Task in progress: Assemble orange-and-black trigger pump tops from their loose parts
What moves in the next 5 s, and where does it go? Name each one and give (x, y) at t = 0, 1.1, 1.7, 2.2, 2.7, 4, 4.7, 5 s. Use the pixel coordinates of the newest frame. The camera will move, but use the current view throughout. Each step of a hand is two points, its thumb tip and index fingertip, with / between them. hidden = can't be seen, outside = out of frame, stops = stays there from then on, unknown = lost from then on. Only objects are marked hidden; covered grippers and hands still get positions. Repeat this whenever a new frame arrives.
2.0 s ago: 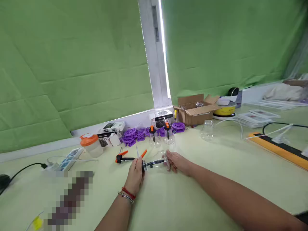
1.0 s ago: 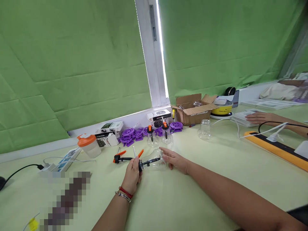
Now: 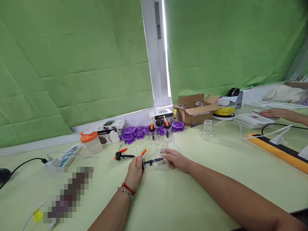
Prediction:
orange-and-black trigger pump top: (145, 162) (146, 162) (183, 129) (180, 124) stops
clear plastic bottle: (158, 160) (158, 161) (183, 138) (180, 133) stops
orange-and-black trigger pump top: (120, 155) (120, 155) (122, 155) (125, 158) (128, 159) (130, 161) (135, 161) (141, 161)
clear plastic bottle: (206, 130) (206, 130) (206, 130) (206, 130) (206, 130) (210, 123) (163, 153) (158, 158)
left hand: (142, 154)/(143, 162) (146, 158)/(143, 163) (122, 157)/(120, 149) (125, 160)/(124, 154) (129, 161)/(128, 155) (129, 155)/(127, 162) (131, 153)/(134, 159) (138, 153)/(141, 160)
right hand: (162, 155)/(162, 158) (159, 170)/(151, 154) (179, 139)/(183, 129) (178, 135)/(181, 126) (177, 135)/(183, 126) (201, 128)/(215, 123) (175, 156)/(165, 144) (172, 164)/(159, 152)

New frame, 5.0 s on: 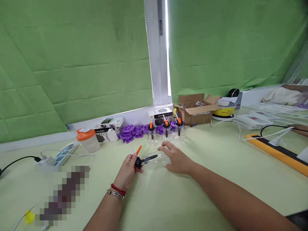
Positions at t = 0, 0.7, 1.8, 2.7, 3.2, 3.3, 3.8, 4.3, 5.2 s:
orange-and-black trigger pump top: (140, 161) (143, 164) (146, 166) (144, 166) stops
left hand: (137, 153)/(140, 159) (140, 154)/(143, 162) (146, 157)/(143, 163) (143, 156)/(142, 162) (144, 156)/(143, 162) (143, 156)/(142, 163) stops
right hand: (171, 164)/(159, 151) (168, 168)/(157, 155) (162, 152)/(159, 154) (167, 169)/(160, 149) (162, 149)/(161, 158) (163, 149)/(160, 157) (163, 157)/(159, 158) (167, 170)/(160, 147) (164, 165)/(159, 149)

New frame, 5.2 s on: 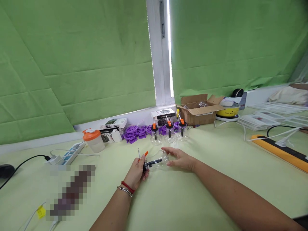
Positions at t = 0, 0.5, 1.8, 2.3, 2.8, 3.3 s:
right hand: (168, 164)/(162, 148) (167, 154)/(162, 151) (166, 157)/(163, 160) (170, 173)/(162, 151) (167, 168)/(162, 151) (166, 164)/(162, 153)

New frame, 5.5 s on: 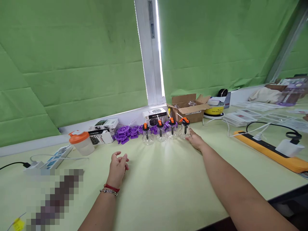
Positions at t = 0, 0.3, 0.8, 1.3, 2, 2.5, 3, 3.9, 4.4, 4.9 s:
orange-and-black trigger pump top: (146, 128) (146, 128) (146, 128) (146, 128) (146, 128) (146, 128) (145, 129) (129, 145) (131, 158) (131, 160)
clear plastic bottle: (147, 138) (147, 138) (147, 138) (147, 138) (147, 138) (147, 138) (146, 139) (131, 159) (133, 187) (131, 185)
left hand: (127, 154)/(122, 153) (127, 155)/(122, 153) (131, 165)/(122, 156) (135, 168)/(127, 159) (135, 168)/(127, 159) (123, 162)/(113, 152) (124, 161)/(116, 151) (132, 159)/(124, 149) (135, 166)/(133, 159) (135, 163)/(134, 158)
right hand: (186, 136)/(189, 128) (186, 136)/(190, 128) (163, 158)/(166, 144) unknown

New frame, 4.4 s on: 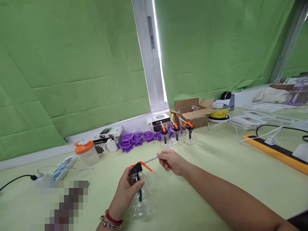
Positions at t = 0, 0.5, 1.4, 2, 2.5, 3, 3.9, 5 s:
orange-and-black trigger pump top: (137, 169) (137, 171) (135, 171) (134, 170) (119, 167) (129, 168) (138, 185) (135, 182)
clear plastic bottle: (141, 201) (138, 198) (138, 197) (136, 196) (128, 184) (135, 191) (156, 187) (153, 179)
tiny metal nozzle tip: hidden hidden (154, 162) (155, 160) (145, 157) stops
left hand: (142, 178)/(140, 169) (141, 174)/(140, 169) (139, 172)/(138, 171) (136, 170)/(136, 173) (123, 165)/(123, 168) (134, 170)/(133, 165) (138, 170)/(138, 182) (134, 169)/(134, 181)
right hand: (156, 153)/(162, 159) (154, 156)/(158, 162) (153, 161)/(155, 160) (155, 159)/(156, 159) (146, 158)/(146, 159) (152, 160)/(149, 162) (161, 200)/(152, 179) (159, 187)/(156, 163)

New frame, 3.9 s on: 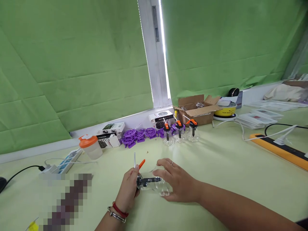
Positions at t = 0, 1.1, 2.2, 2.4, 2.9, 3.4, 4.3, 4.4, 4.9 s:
orange-and-black trigger pump top: (140, 180) (137, 177) (130, 173) (130, 173) (132, 175) (135, 177) (144, 164) (144, 164) (145, 168)
clear plastic bottle: (158, 182) (154, 175) (210, 130) (210, 134) (212, 135) (209, 137) stops
left hand: (140, 165)/(140, 177) (136, 165)/(136, 176) (129, 162)/(130, 172) (129, 162)/(130, 173) (131, 162)/(132, 173) (135, 164)/(135, 174) (155, 184)/(139, 156) (159, 189)/(140, 157) (159, 188)/(143, 160)
right hand: (163, 195)/(154, 174) (161, 183)/(158, 159) (203, 137)/(215, 133) (205, 139)/(218, 137) (205, 141)/(219, 136) (189, 147)/(194, 136) (157, 170)/(158, 189) (156, 171)/(158, 191) (152, 174)/(157, 190)

